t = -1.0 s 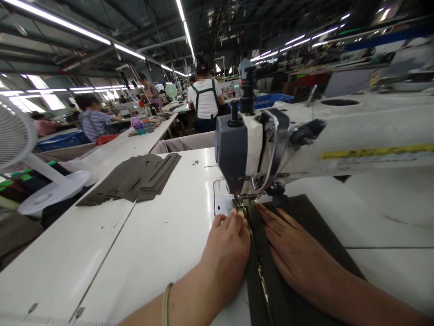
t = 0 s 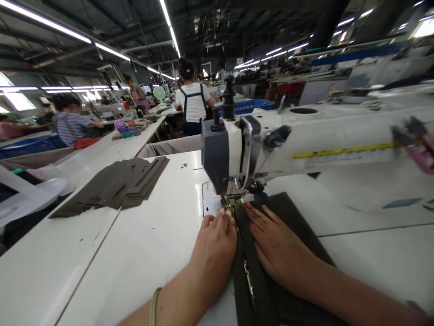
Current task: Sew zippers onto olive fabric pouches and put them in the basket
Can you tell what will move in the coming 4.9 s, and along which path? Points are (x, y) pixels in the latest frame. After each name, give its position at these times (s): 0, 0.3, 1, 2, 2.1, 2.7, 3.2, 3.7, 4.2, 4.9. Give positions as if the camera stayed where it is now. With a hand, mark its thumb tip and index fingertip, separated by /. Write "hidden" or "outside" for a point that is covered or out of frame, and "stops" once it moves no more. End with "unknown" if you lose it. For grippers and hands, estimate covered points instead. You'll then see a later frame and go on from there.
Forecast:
olive fabric pouch with gold zipper: (266, 276) (265, 268) (275, 241) (282, 237) (280, 234) (268, 214) (258, 211) (253, 220) (255, 219) (258, 221)
left hand: (230, 228)/(235, 222) (230, 228)/(235, 222) (227, 233)/(238, 226) (237, 246)/(239, 239) (235, 241)/(239, 235) (223, 224)/(231, 219) (223, 238)/(232, 229) (225, 232)/(235, 223) (233, 228)/(238, 224) (230, 232)/(239, 225)
right hand: (254, 236)/(235, 215) (252, 235)/(235, 215) (258, 266)/(239, 241) (269, 294)/(244, 282) (267, 285)/(242, 276) (251, 246)/(238, 248) (241, 215)/(237, 224) (245, 211)/(244, 216) (246, 207)/(246, 212) (244, 202)/(246, 205)

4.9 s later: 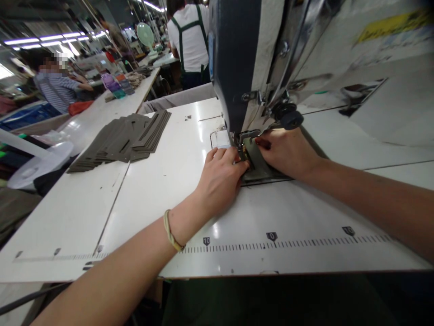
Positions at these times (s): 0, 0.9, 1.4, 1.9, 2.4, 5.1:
olive fabric pouch with gold zipper: (270, 161) (279, 151) (282, 147) (278, 138) (280, 133) (305, 177)
left hand: (240, 173)/(248, 168) (237, 182)/(245, 176) (238, 175)/(245, 171) (239, 161)/(240, 163) (236, 160)/(236, 164) (243, 165)/(246, 163)
right hand: (255, 145)/(257, 149) (262, 179)/(252, 180) (266, 170)/(252, 174) (260, 154)/(250, 161) (258, 151)/(250, 157) unknown

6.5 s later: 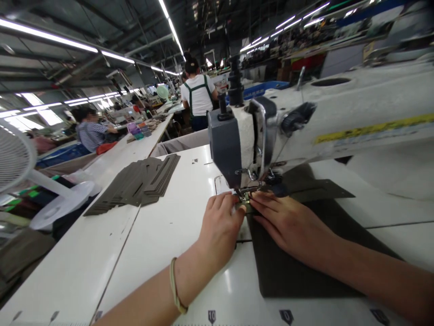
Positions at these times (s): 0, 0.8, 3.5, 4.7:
olive fabric pouch with gold zipper: (302, 231) (297, 227) (305, 263) (311, 271)
left hand: (242, 215)/(245, 211) (240, 209)/(244, 210) (247, 244)/(251, 240) (241, 226)/(246, 230)
right hand: (260, 214)/(250, 203) (258, 208)/(248, 203) (329, 208)/(310, 201) (280, 213)/(270, 201)

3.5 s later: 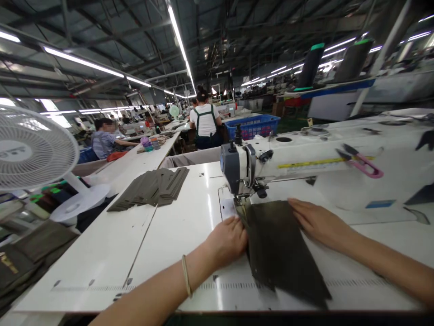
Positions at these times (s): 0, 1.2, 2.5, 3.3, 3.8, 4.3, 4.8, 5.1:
olive fabric pouch with gold zipper: (279, 244) (282, 248) (279, 240) (277, 230) (271, 218) (269, 212) (267, 220) (270, 210)
left hand: (242, 232)/(245, 230) (239, 220)/(242, 224) (241, 218)/(243, 218) (245, 226)/(247, 226) (244, 217)/(245, 217) (239, 215)/(242, 215) (241, 220)/(245, 219) (242, 224)/(247, 222)
right hand: (294, 209)/(286, 206) (265, 212)/(259, 205) (252, 225)/(248, 220) (256, 230)/(247, 215) (252, 217)/(245, 206) (248, 208)/(243, 205) (249, 198)/(253, 203) (256, 232)/(245, 216)

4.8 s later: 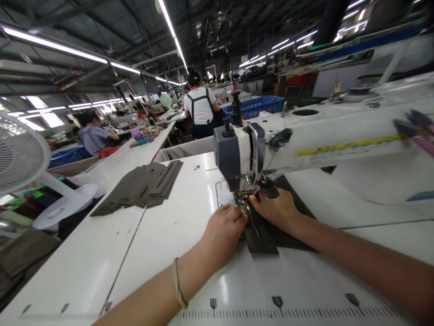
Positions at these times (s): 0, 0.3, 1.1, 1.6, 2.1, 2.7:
olive fabric pouch with gold zipper: (275, 222) (279, 211) (271, 201) (276, 204) (273, 195) (269, 196)
left hand: (242, 224)/(247, 222) (244, 229)/(250, 226) (244, 230)/(242, 228) (245, 225)/(248, 227) (241, 212)/(241, 215) (243, 213)/(244, 212)
right hand: (251, 194)/(256, 200) (262, 241)/(248, 220) (258, 222)/(258, 231) (269, 229)/(252, 222) (259, 210)/(247, 208) (255, 207)/(245, 206)

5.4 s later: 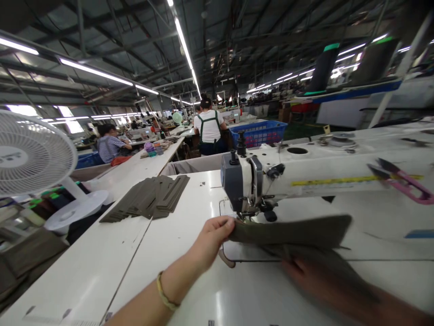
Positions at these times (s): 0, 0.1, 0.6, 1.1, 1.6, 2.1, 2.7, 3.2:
olive fabric pouch with gold zipper: (298, 244) (284, 250) (288, 249) (289, 255) (288, 253) (289, 250) (287, 249) (286, 247)
left hand: (242, 225)/(250, 235) (244, 237)/(248, 250) (336, 310)/(341, 295) (239, 238)/(241, 229) (243, 232)/(246, 235) (243, 229)/(246, 232) stops

